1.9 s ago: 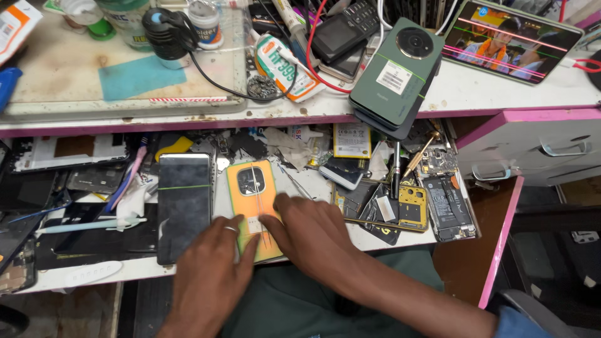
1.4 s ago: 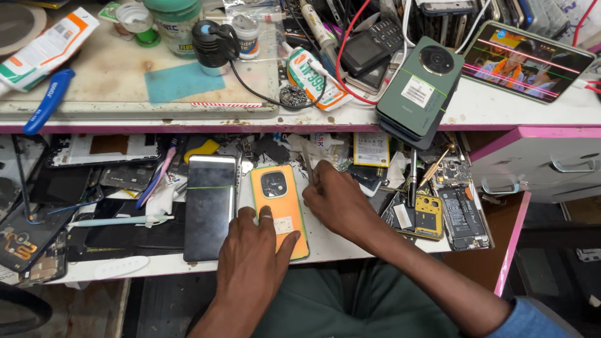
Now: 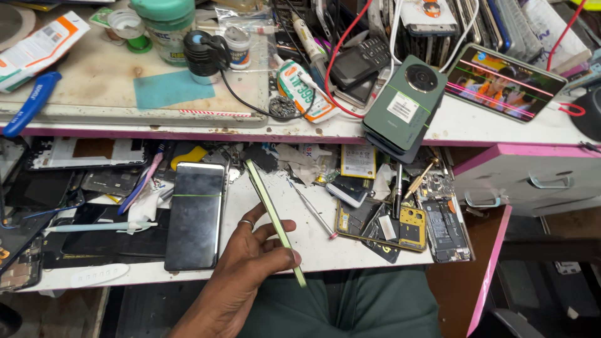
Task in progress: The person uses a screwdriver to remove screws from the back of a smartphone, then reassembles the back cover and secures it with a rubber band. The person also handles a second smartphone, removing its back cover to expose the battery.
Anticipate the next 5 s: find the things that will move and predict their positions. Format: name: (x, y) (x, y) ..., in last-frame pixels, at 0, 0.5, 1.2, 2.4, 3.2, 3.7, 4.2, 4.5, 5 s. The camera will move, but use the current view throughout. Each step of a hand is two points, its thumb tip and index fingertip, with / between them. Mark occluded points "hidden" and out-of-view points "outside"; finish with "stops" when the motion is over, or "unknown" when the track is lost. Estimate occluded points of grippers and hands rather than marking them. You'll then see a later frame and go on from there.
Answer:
smartphone body with yellow-edged battery: (276, 223) (275, 215) (285, 229) (292, 239) (284, 248) (287, 254) (288, 248) (296, 257) (264, 242)
metal tweezers: hidden hidden hidden hidden (318, 293) (310, 300) (294, 306) (306, 285) (323, 253)
green rubber band: hidden hidden hidden hidden (284, 274) (285, 286) (288, 292) (297, 295) (311, 300)
left hand: (293, 256)/(276, 203) (284, 248)/(272, 211) (298, 255)/(280, 214) (311, 275)/(299, 221) (247, 205)/(309, 220) (258, 209)/(308, 231) (274, 213)/(305, 228) (259, 213)/(316, 226) (211, 203)/(275, 211)
right hand: (548, 137)/(537, 136) outside/(590, 202) (568, 194)/(551, 192) (585, 131)/(561, 131) (302, 285)/(297, 266) (308, 303)/(311, 298) (289, 329)/(302, 306) outside/(329, 335) (306, 306)/(339, 317)

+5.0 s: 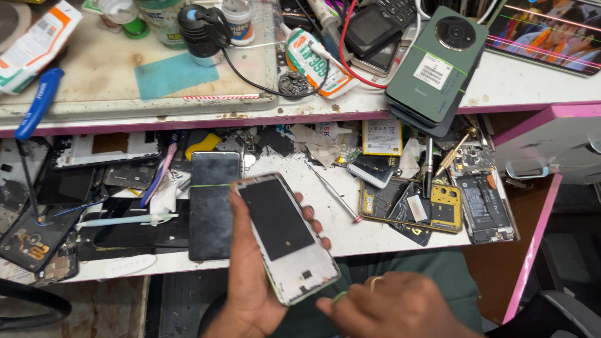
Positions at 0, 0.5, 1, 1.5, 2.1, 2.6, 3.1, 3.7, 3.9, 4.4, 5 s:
smartphone body with yellow-edged battery: (285, 238) (282, 240) (290, 253) (297, 257) (303, 266) (267, 243) (260, 235) (280, 244) (284, 247) (304, 251) (320, 251)
green-orange phone back cover: hidden hidden hidden hidden hidden hidden hidden hidden hidden (298, 251) (317, 252)
metal tweezers: (350, 246) (366, 215) (377, 216) hidden hidden (384, 178) (372, 187) (359, 190) (361, 189) (376, 195) (387, 245)
green rubber band: (339, 297) hidden hidden hidden hidden hidden hidden hidden hidden (346, 193) (346, 193)
left hand: (227, 198)/(296, 203) (212, 191)/(320, 189) (210, 198)/(337, 198) (215, 199)/(342, 217) (224, 210)/(345, 231) (189, 186)/(301, 188) (192, 184)/(290, 188) (228, 188)/(310, 201) (236, 190)/(319, 206) (284, 207)/(319, 220) (319, 227)/(320, 213)
right hand: (334, 303)/(370, 316) (362, 226)/(354, 220) (370, 230)/(366, 234) (375, 229)/(367, 233) (376, 228)/(361, 221) (369, 193)/(368, 199) (354, 211)/(360, 213) (362, 200)/(357, 191) (367, 199)/(359, 192) (370, 206)/(361, 228) (404, 197)/(377, 224)

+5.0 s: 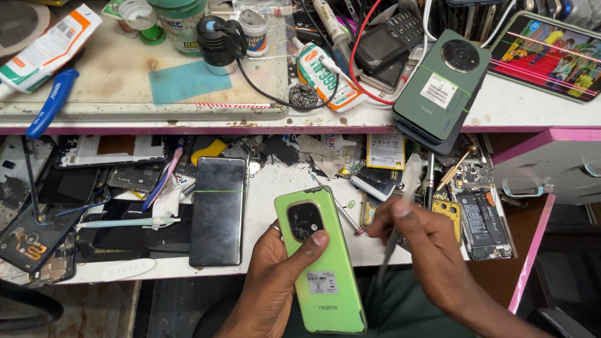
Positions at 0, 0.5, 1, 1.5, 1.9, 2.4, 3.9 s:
smartphone body with yellow-edged battery: (322, 260) (324, 256) (328, 260) (316, 274) (309, 262) (294, 267) (288, 273)
green-orange phone back cover: (319, 261) (322, 259) (325, 267) (360, 237) (379, 202) (344, 210) (321, 221)
metal tweezers: (388, 255) (417, 202) (393, 209) (413, 180) (436, 167) (387, 205) (424, 181)
left hand: (322, 236)/(323, 222) (326, 238)/(329, 226) (343, 253)/(338, 234) (256, 218)/(310, 205) (253, 210)/(315, 213) (237, 208)/(298, 222) (285, 233)/(299, 231)
right hand: (405, 210)/(377, 235) (413, 196)/(395, 197) (399, 202)/(378, 209) (418, 174)/(402, 183) (437, 159)/(421, 165) (357, 194)/(353, 193) (414, 190)/(429, 182)

